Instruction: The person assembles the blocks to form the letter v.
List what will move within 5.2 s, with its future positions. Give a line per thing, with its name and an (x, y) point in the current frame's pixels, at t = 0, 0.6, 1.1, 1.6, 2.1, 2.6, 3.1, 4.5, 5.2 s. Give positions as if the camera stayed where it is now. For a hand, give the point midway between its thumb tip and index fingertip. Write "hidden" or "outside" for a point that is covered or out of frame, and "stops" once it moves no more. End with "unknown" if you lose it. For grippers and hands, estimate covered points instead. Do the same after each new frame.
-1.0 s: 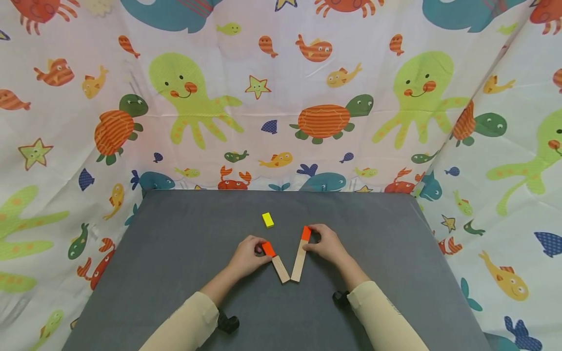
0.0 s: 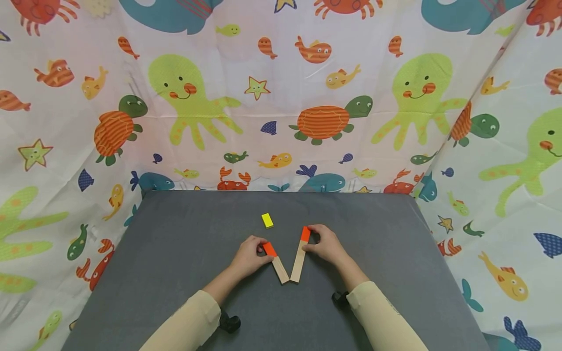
left hand: (273, 249) (273, 247) (273, 247) (273, 246) (268, 234) (269, 229) (268, 222) (270, 222) (264, 224)

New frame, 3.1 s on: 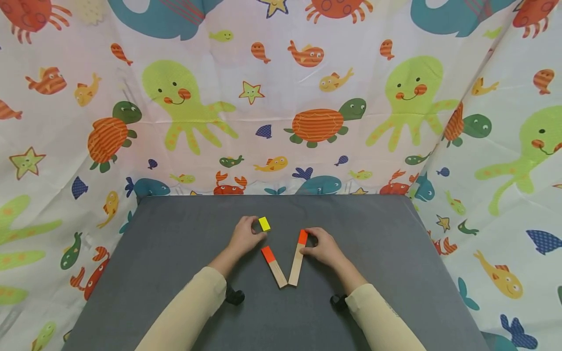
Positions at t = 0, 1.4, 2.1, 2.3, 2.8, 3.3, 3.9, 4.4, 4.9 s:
yellow block: (264, 224) (263, 226) (259, 227) (258, 228) (256, 230) (259, 234) (260, 238) stops
left hand: (265, 225) (267, 225) (261, 228) (261, 229) (258, 229) (261, 234) (262, 237) stops

